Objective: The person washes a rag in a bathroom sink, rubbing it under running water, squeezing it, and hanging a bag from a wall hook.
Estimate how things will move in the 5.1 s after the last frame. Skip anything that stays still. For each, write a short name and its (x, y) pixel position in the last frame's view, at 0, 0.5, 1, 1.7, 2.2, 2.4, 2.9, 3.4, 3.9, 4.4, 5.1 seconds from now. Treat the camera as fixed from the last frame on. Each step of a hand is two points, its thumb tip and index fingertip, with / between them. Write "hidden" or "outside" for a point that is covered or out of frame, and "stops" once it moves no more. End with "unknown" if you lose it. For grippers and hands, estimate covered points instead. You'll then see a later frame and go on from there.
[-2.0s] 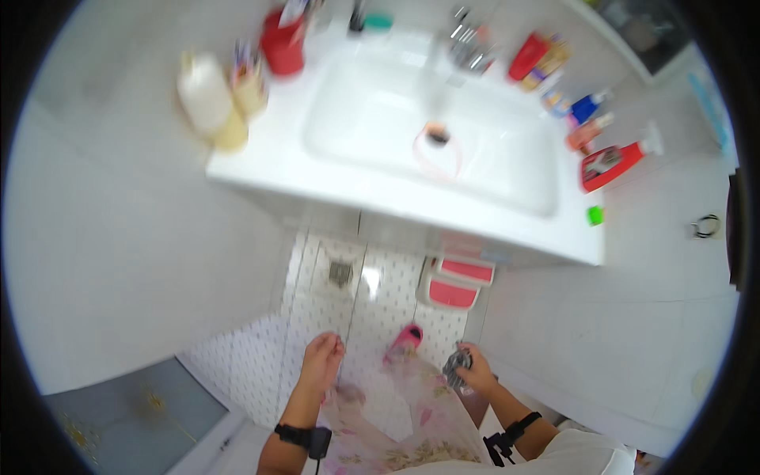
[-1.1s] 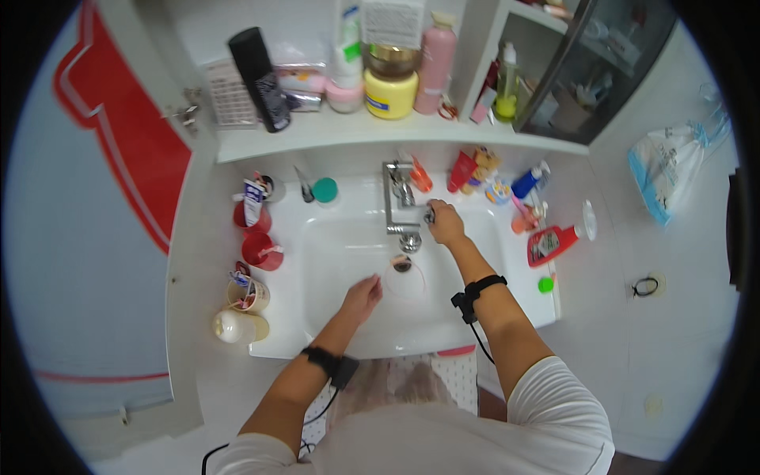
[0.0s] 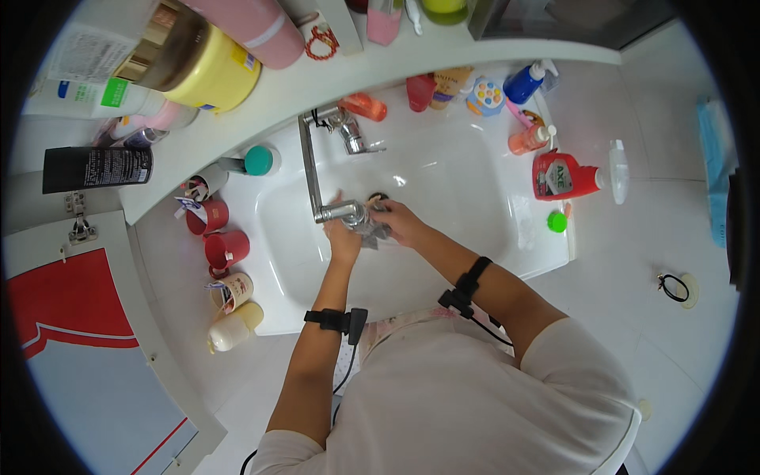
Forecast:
gray rag: (373, 227) (367, 225) (361, 224) (360, 221) (355, 230) (353, 235) (361, 228) (334, 254) (355, 255) stops
pink headband with peach ornament: (381, 220) (381, 220) (381, 220) (381, 220) (381, 220) (382, 220) (383, 221) (384, 222) (378, 229) (374, 220) (366, 197)
left hand: (359, 218)/(348, 200) (340, 220)/(352, 208) (354, 217)/(360, 206) (354, 219)/(360, 205) (338, 217)/(349, 206) (350, 222)/(357, 212) (336, 224)/(344, 216) (317, 234)/(326, 235) (348, 222)/(363, 222) (363, 203)/(365, 196) (366, 214)/(363, 203)
right hand: (371, 212)/(368, 210) (334, 228)/(342, 217) (352, 193)/(356, 184) (352, 204)/(354, 198) (331, 225)/(337, 210) (346, 207)/(350, 200) (364, 203)/(369, 198) (397, 214)/(401, 205) (399, 229)/(392, 229) (371, 233)/(368, 235) (369, 192)/(351, 206)

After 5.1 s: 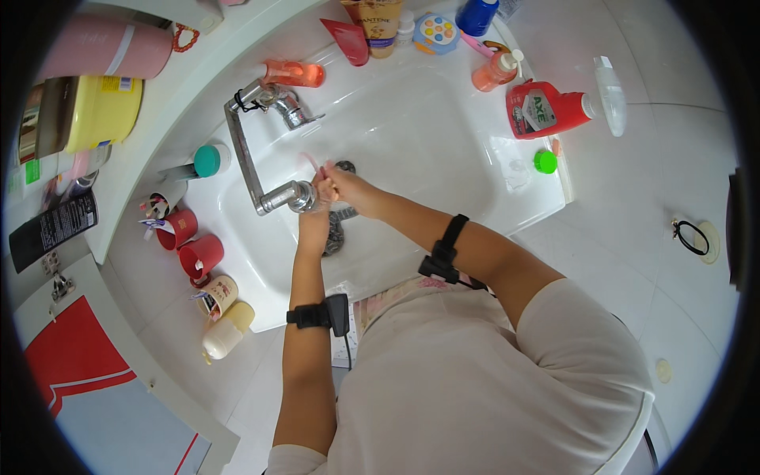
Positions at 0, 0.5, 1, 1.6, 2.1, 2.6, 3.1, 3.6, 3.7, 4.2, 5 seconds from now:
pink headband with peach ornament: (319, 173) (311, 188) (321, 200) (335, 193) (348, 188) (347, 211) (322, 215) (369, 201) (363, 195) (379, 205) (337, 241)
left hand: (325, 190)/(322, 179) (312, 199)/(306, 182) (310, 200)/(315, 193) (323, 181)/(334, 171) (313, 171)/(310, 156) (325, 213)/(312, 186) (272, 206)/(266, 181) (201, 248)/(190, 233) (206, 246)/(195, 231) (232, 267)/(223, 248) (318, 248)/(322, 233)
right hand: (325, 165)/(310, 185) (305, 191)/(314, 194) (320, 181)/(329, 199) (315, 175)/(316, 181) (346, 200)/(361, 192) (366, 215)/(361, 192) (332, 210)/(323, 188) (369, 196)/(363, 174) (365, 199)/(361, 177) (381, 209)/(369, 186) (347, 239)/(328, 223)

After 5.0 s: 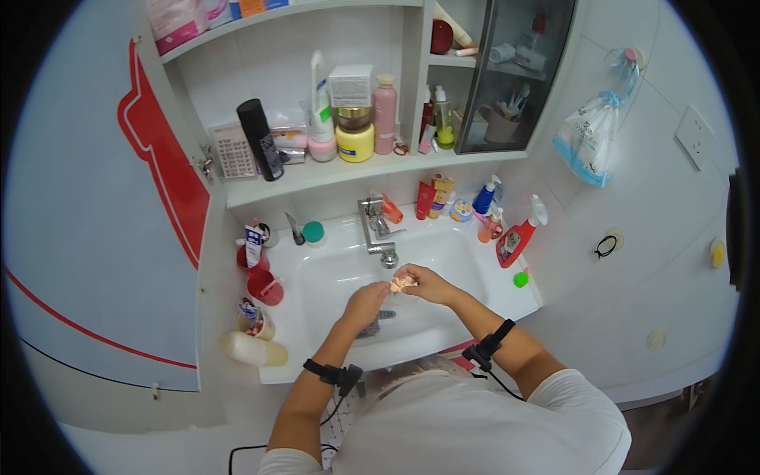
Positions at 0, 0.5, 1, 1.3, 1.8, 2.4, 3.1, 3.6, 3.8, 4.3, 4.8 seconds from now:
pink headband with peach ornament: (400, 286) (445, 271) (452, 259) (444, 252) (456, 251) (618, 55) (617, 62) (616, 59) (617, 60) (625, 59) (623, 62)
left hand: (384, 292)/(387, 286) (428, 269)/(427, 268) (434, 257)/(434, 255) (435, 252)/(433, 250) (420, 282)/(420, 264) (413, 287)/(414, 277) unknown
right hand: (403, 292)/(395, 278) (446, 277)/(443, 272) (451, 263)/(448, 260) (456, 268)/(455, 269) (475, 266)/(473, 267) (636, 74)/(631, 76) (630, 87)/(627, 89) (629, 90)/(640, 65) stops

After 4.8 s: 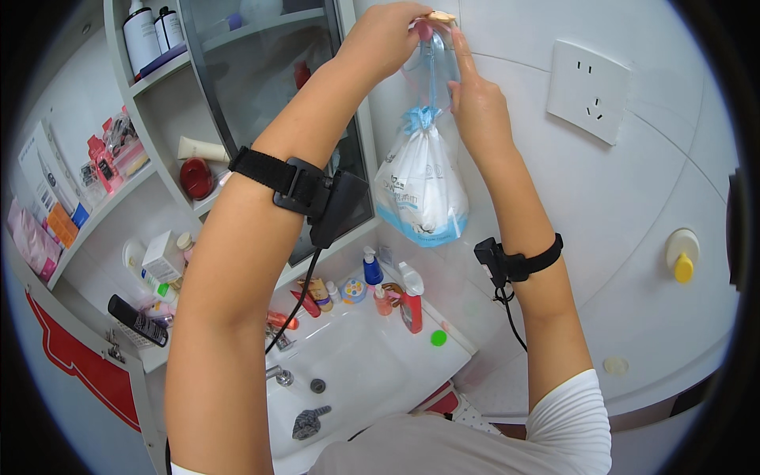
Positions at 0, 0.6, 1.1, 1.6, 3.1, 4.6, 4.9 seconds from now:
left hand: (425, 29)/(438, 11) (435, 31)/(436, 10) (433, 20)/(443, 15) (438, 20)/(445, 16) (418, 52)/(442, 15) (303, 442)/(299, 436) (322, 431)/(310, 425)
right hand: (464, 91)/(460, 36) (459, 87)/(459, 38) (443, 93)/(463, 54) (449, 65)/(451, 56) (451, 90)/(457, 60) (328, 412)/(314, 400) (344, 420)/(337, 415)

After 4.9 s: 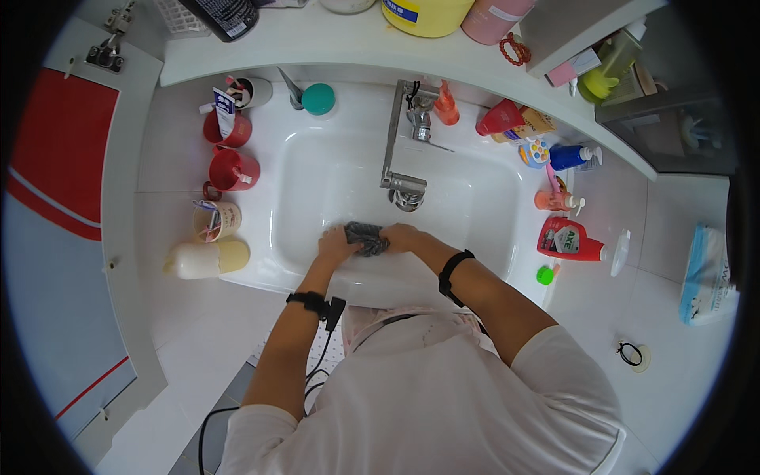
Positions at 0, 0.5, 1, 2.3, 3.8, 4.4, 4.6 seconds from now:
gray rag: (366, 239) (396, 217) (398, 205) (427, 202) (415, 184) stops
left hand: (354, 244)/(344, 226) (383, 191)/(395, 187) (386, 191)/(398, 182) (400, 206)/(404, 211) (411, 173)/(413, 161) (412, 166)/(423, 158) (405, 166)/(413, 159)
right hand: (386, 249)/(381, 235) (393, 195)/(394, 186) (389, 182)/(396, 170) (442, 187)/(443, 184) (417, 170)/(418, 161) (415, 160)/(416, 158) (403, 174)/(405, 164)

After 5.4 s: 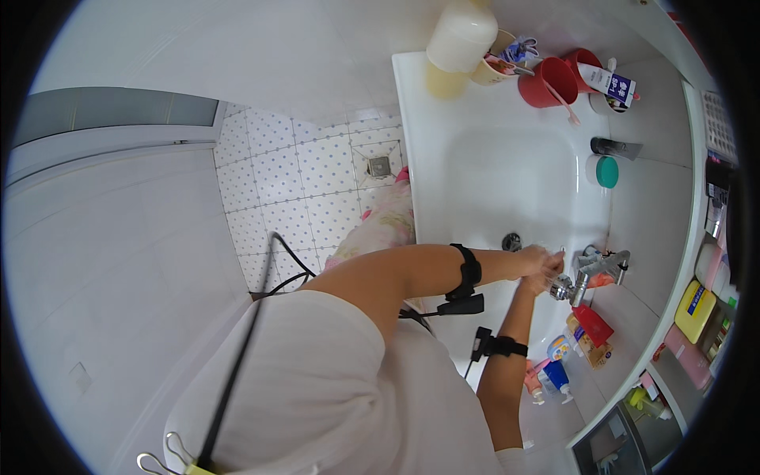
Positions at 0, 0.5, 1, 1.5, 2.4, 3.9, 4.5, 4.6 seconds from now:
gray rag: (536, 265) (544, 269) (534, 251) (549, 269) hidden (521, 259) (519, 279) (518, 278)
left hand: (543, 266)/(543, 267) (548, 282)/(545, 272) (541, 251)/(542, 246) (551, 276)/(551, 275) (544, 254)/(547, 250) (500, 228)/(503, 224) (523, 265)/(526, 262) (522, 264)/(525, 260)
right hand: (559, 254)/(553, 256) (535, 281)/(541, 272) (543, 253)/(538, 250) (549, 260)/(548, 258) (539, 253)/(540, 250) (554, 273)/(545, 264) (535, 286)/(535, 277) (535, 286)/(536, 279)

